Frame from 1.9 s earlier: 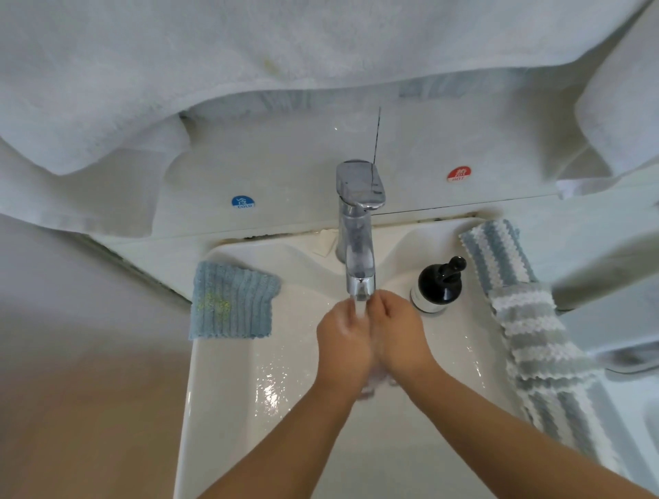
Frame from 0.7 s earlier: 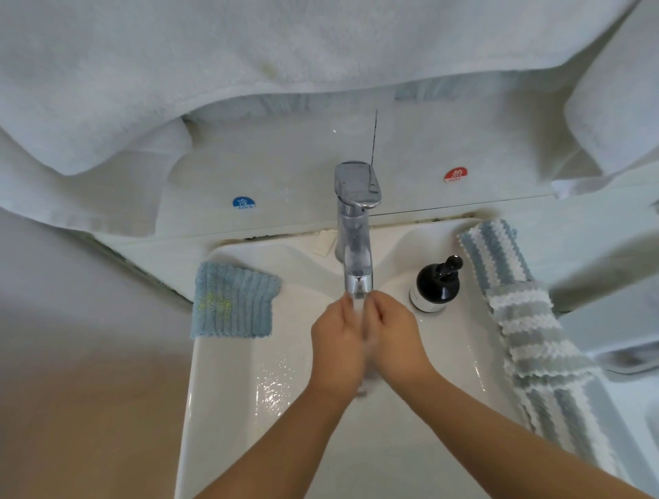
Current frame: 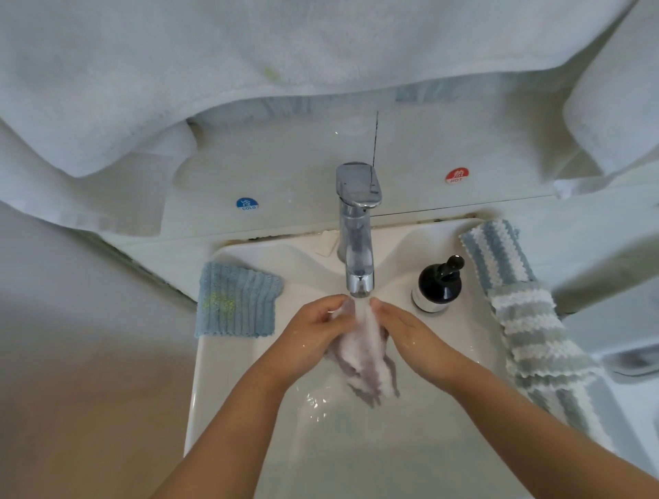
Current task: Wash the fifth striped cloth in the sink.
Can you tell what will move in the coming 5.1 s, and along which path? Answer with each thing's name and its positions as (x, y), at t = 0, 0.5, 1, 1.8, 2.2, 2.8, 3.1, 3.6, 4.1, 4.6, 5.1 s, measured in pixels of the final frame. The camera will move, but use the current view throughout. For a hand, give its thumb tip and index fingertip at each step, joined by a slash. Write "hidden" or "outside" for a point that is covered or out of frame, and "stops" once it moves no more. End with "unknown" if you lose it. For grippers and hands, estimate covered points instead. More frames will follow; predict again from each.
purple and white striped cloth: (364, 355) (358, 335) (355, 368) (360, 369) (348, 367) (367, 341) (348, 344) (343, 353) (335, 347) (351, 350) (358, 345)
chrome faucet lever: (359, 186) (359, 186) (359, 186) (359, 186) (359, 186) (359, 186) (359, 186) (359, 187) (363, 204) stops
left hand: (359, 316)/(368, 318) (334, 314)/(315, 342) (344, 297)/(355, 320) (347, 300)/(364, 326) (333, 291)/(353, 314) (334, 294)/(349, 324) (342, 328)/(337, 325) (340, 338)/(352, 308) (343, 348)/(339, 298) (352, 357)/(338, 310) (339, 353)/(336, 315)
right hand: (370, 299)/(351, 319) (385, 281)/(366, 302) (356, 306)/(354, 336) (361, 300)/(365, 317) (343, 307)/(344, 350) (398, 298)/(392, 330) (386, 318)/(379, 312) (362, 189)/(366, 224) (394, 334)/(378, 372) (366, 336)/(356, 319) (368, 319)/(374, 316)

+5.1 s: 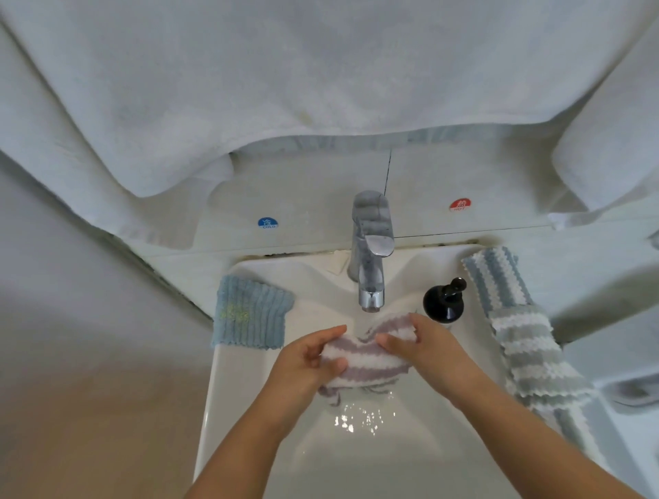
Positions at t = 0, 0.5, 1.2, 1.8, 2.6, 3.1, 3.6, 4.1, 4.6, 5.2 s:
purple and white striped cloth: (367, 358) (360, 357) (359, 348) (361, 350) (383, 362) (364, 366) (366, 359) (375, 370) (380, 368) (374, 367)
left hand: (349, 365)/(347, 329) (333, 353)/(331, 325) (331, 313)/(335, 318) (348, 358)/(345, 336) unknown
right hand: (377, 334)/(382, 331) (377, 366)/(370, 334) (373, 314)/(380, 299) (372, 357)/(364, 339) (373, 360)/(385, 328) (370, 366)/(361, 352) (358, 381)/(391, 374) (365, 385)/(367, 355) (368, 350)/(378, 346) (376, 366)/(393, 381)

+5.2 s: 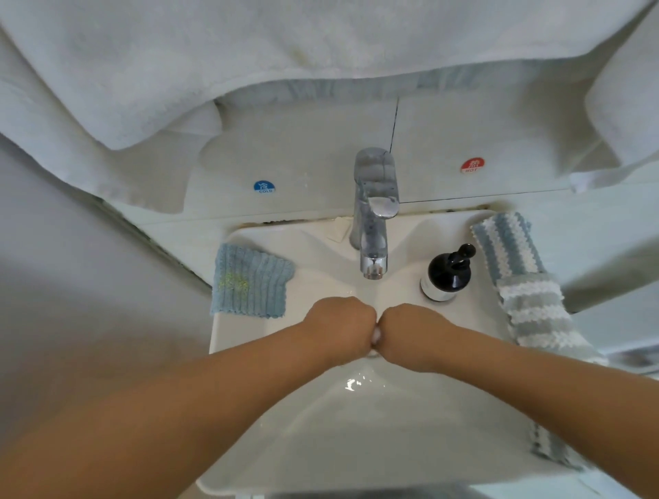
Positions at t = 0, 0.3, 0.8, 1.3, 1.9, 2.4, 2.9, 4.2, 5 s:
purple and white striped cloth: (376, 335) (376, 336) (373, 334) (374, 338) (369, 324) (377, 333) (379, 347) (582, 405) (562, 387)
left hand: (364, 328)/(356, 331) (373, 328)/(351, 323) (364, 320)/(364, 312) (363, 329)/(359, 312) (350, 305)/(363, 307) (369, 346)/(363, 321) (349, 297)/(360, 313) (543, 394)/(525, 389) (462, 370)/(477, 369)
right hand: (377, 334)/(395, 349) (368, 363)/(390, 348) (347, 363)/(390, 354) (359, 359)/(387, 356) (386, 338)/(387, 316) (398, 315)/(389, 314) (413, 314)/(410, 341) (604, 387)/(617, 367) (607, 384)/(598, 359)

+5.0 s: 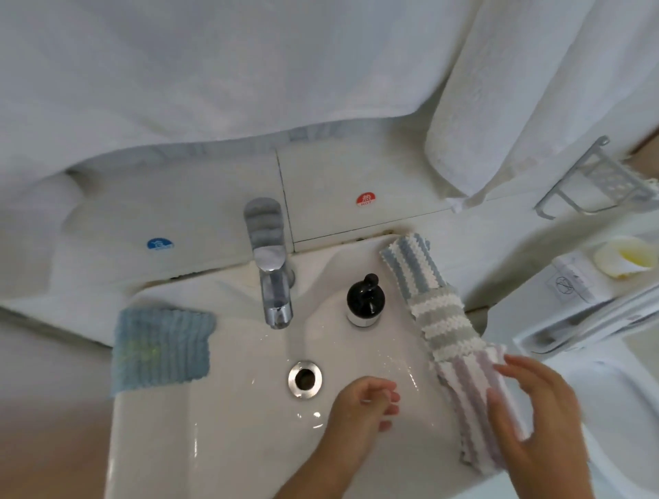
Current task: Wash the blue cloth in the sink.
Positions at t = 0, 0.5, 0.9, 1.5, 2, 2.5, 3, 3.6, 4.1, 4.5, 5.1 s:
blue ribbed cloth: (163, 347) (163, 347) (150, 356) (191, 400) (292, 383) (293, 375) (308, 377) (303, 411) (266, 381) (287, 352) (307, 394)
chrome faucet lever: (267, 239) (267, 239) (267, 239) (267, 239) (267, 239) (268, 231) (272, 219) stops
left hand: (385, 397)/(398, 393) (121, 374)/(127, 366) (107, 372)/(119, 407) (123, 378)/(126, 362) (265, 428)/(258, 340) (269, 416)/(268, 332) (283, 412)/(287, 330) (273, 450)/(271, 357) (239, 425)/(233, 339) (262, 394)/(256, 311) (280, 444)/(282, 351)
right hand: (490, 390)/(486, 364) (193, 344)/(178, 339) (132, 316)/(140, 331) (177, 347)/(171, 358) (324, 338)/(315, 345) (269, 255)/(259, 282) (296, 248)/(282, 280) (311, 351)/(302, 367) (281, 330)/(272, 343) (298, 297)/(294, 317) (322, 339)/(310, 347)

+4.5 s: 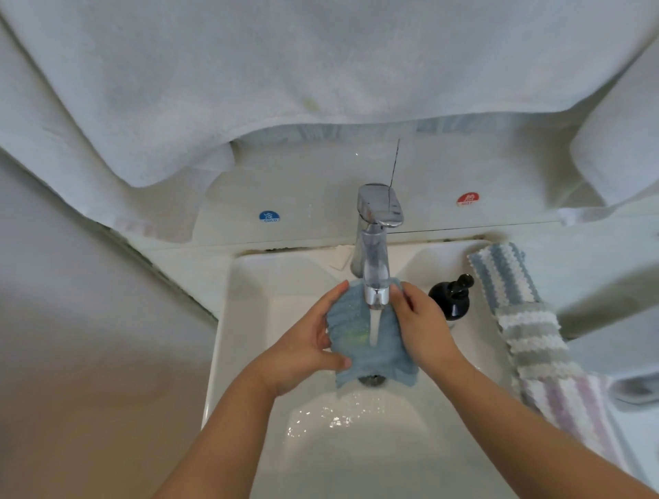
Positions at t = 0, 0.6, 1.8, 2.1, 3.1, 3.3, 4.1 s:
blue ribbed cloth: (370, 335) (386, 380) (375, 356) (379, 357) (420, 349) (426, 330) (435, 311)
chrome faucet lever: (381, 206) (381, 206) (380, 215) (382, 223) stops
left hand: (349, 367)/(348, 291) (362, 418)/(369, 333) (368, 388)/(370, 311) (378, 387)/(374, 309) (416, 370)/(409, 303) (428, 358)/(418, 291) (446, 334)/(430, 280)
right hand: (391, 285)/(383, 304) (410, 329)/(397, 335) (389, 222)/(386, 260) (428, 298)/(417, 326) (443, 317)/(438, 339) (493, 274)/(482, 285) (446, 255)/(431, 263)

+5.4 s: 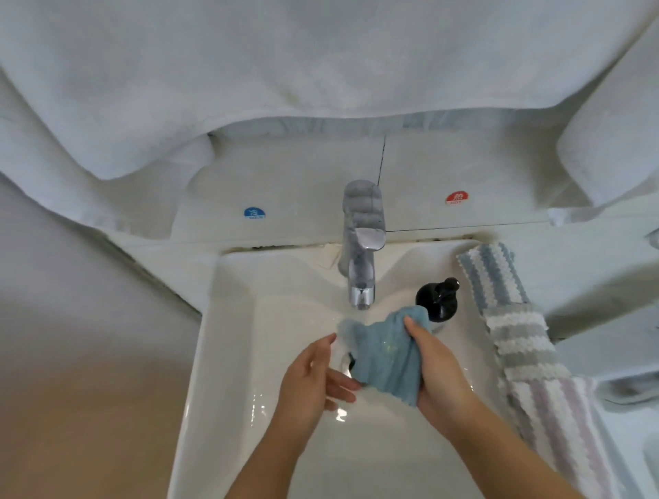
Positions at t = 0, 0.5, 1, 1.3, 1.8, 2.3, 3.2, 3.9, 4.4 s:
blue ribbed cloth: (388, 353) (366, 359) (357, 360) (352, 370) (349, 364) (368, 360) (357, 363) (353, 362) (370, 361)
left hand: (328, 338)/(343, 336) (342, 333)/(365, 351) (327, 326)/(320, 342) (336, 319)/(338, 350) (327, 309)/(345, 334) (349, 314)/(365, 337) (339, 309)/(345, 337) (333, 305)/(344, 329) (356, 315)/(373, 336)
right hand: (405, 319)/(384, 324) (377, 307)/(361, 326) (383, 328)/(384, 334) (363, 317)/(353, 343) (352, 316)/(344, 346) (369, 298)/(366, 327) (359, 316)/(349, 347) (355, 314)/(343, 341) (370, 294)/(363, 324)

